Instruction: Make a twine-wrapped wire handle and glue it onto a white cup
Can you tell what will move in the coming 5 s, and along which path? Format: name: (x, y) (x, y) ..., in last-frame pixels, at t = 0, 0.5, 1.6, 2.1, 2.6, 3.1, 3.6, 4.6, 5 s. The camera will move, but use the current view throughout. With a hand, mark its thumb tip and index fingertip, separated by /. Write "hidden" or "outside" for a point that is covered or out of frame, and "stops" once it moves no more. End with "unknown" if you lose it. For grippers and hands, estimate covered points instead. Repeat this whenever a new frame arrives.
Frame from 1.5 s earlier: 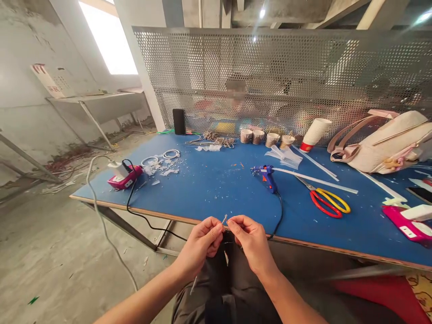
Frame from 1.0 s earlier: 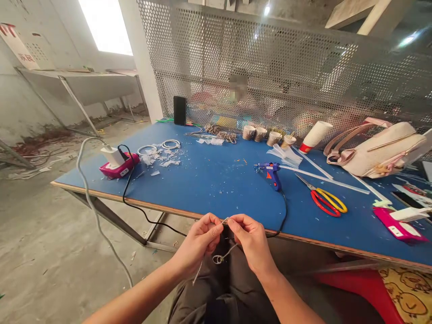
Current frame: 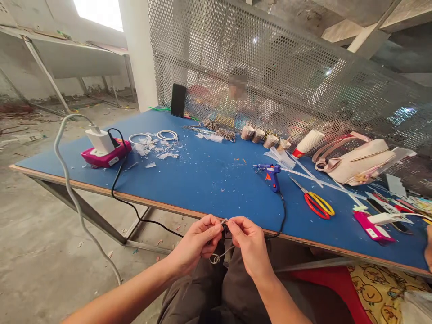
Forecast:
short twine-wrapped wire: (221, 224) (211, 220) (205, 184) (202, 175) (204, 175) (202, 174) (203, 174) (206, 172) (207, 171)
long length of twine: (217, 257) (208, 248) (246, 197) (231, 193) (232, 188) (230, 175) stops
red and yellow scissors: (313, 200) (313, 200) (313, 200) (301, 204) (286, 210) (246, 174) (247, 172) stops
left hand: (223, 224)/(217, 233) (213, 219)/(211, 224) (233, 156)/(223, 165) (228, 148)/(224, 155) (230, 152)/(229, 154) (227, 148)/(223, 152) (229, 150)/(224, 154) stops
right hand: (228, 221)/(225, 228) (220, 215)/(216, 222) (300, 199)/(294, 197) unknown

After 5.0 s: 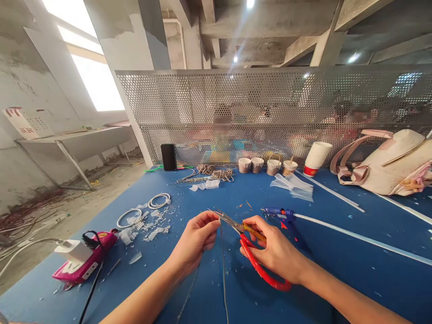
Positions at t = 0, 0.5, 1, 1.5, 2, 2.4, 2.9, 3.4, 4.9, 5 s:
short twine-wrapped wire: (200, 263) (199, 266) (200, 264) (200, 268) (199, 281) (195, 276) (199, 272) (196, 288) (202, 278) (199, 272)
long length of twine: (224, 286) (225, 287) (226, 289) (235, 293) (250, 292) (239, 296) stops
red and yellow scissors: (251, 241) (254, 244) (249, 231) (244, 218) (255, 208) (264, 229) (253, 260) (247, 259) (244, 237) (246, 232)
left hand: (224, 221)/(219, 223) (225, 221)/(221, 222) (225, 218)/(223, 219) (229, 223)/(226, 218) (231, 222)/(231, 224) (224, 214)/(224, 217) (218, 213)/(218, 207) (216, 212)/(216, 206) (219, 208)/(219, 204) (215, 206)/(214, 202)

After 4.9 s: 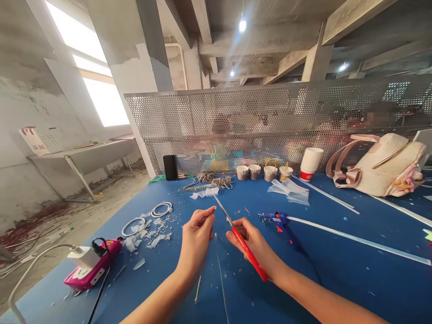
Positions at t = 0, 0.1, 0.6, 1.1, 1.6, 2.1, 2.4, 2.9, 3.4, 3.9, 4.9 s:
short twine-wrapped wire: (200, 277) (198, 272) (186, 253) (189, 239) (195, 233) (198, 250) (200, 253) (206, 269) (203, 271) (218, 263) (204, 274)
long length of twine: (222, 286) (222, 286) (222, 286) (218, 292) (227, 266) hidden hidden hidden hidden hidden hidden
red and yellow scissors: (240, 238) (241, 235) (243, 240) (248, 242) stops
left hand: (216, 213)/(216, 209) (212, 211)/(212, 207) (196, 206)/(195, 200) (194, 201)/(193, 194) (203, 198)/(199, 193) (213, 210)/(212, 206) (218, 215)/(219, 209) (238, 231)/(236, 229) (243, 233)/(240, 231) (247, 232)/(245, 233) (239, 224)/(236, 230)
right hand: (225, 233)/(231, 231) (227, 229)/(233, 226) (246, 244)/(242, 238) (227, 310)/(228, 316) (232, 205)/(231, 211) (225, 159)/(229, 157) (222, 188)/(222, 191) (239, 226)/(239, 229) (246, 230)/(240, 225) (246, 231)/(249, 240) (292, 233)/(293, 230)

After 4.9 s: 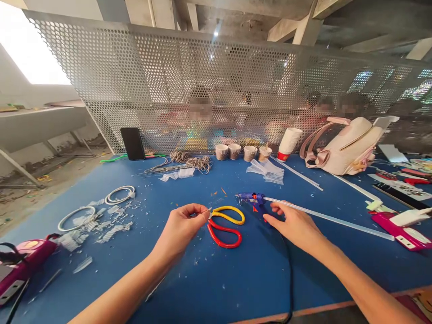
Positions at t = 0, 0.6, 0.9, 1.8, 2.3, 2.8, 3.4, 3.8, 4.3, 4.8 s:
short twine-wrapped wire: (164, 276) (164, 281) (208, 208) (214, 212) (215, 211) (215, 210) (214, 210) (210, 206) (173, 278) (174, 286)
blue hot glue gun: (256, 202) (259, 199) (259, 220) (253, 233) (254, 230) (254, 231) (253, 229) (263, 224) (255, 190) (254, 196)
left hand: (212, 212)/(208, 219) (205, 212)/(205, 212) (209, 210)/(207, 217) (216, 213)/(212, 222) (217, 212)/(213, 223) (218, 211)/(214, 221) (217, 211)/(213, 216) (210, 209)/(208, 213) (207, 205)/(204, 209) (209, 209)/(207, 213)
right hand: (265, 215)/(266, 211) (253, 203)/(250, 206) (253, 224)/(252, 231) (247, 240)/(245, 238) (248, 237)/(245, 237) (247, 239)/(245, 240) (245, 237)/(242, 236) (253, 231)/(255, 242) (247, 190)/(249, 199) (267, 217)/(271, 223)

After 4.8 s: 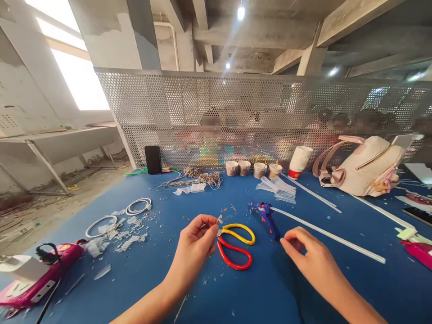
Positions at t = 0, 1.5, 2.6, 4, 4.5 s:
short twine-wrapped wire: (186, 297) (229, 226) (231, 226) stops
left hand: (221, 223)/(219, 227) (233, 229)/(224, 238) (231, 229)/(230, 238) (234, 230)/(233, 242) (234, 229)/(229, 242)
right hand: (279, 236)/(284, 243) (240, 227)/(238, 237) (240, 225)/(239, 236) stops

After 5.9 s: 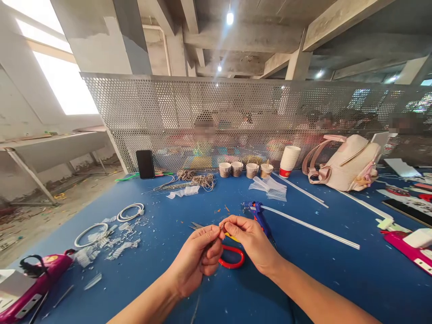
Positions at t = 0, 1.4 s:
short twine-wrapped wire: (200, 288) (191, 270)
left hand: (221, 227)/(220, 239) (198, 221)/(204, 217)

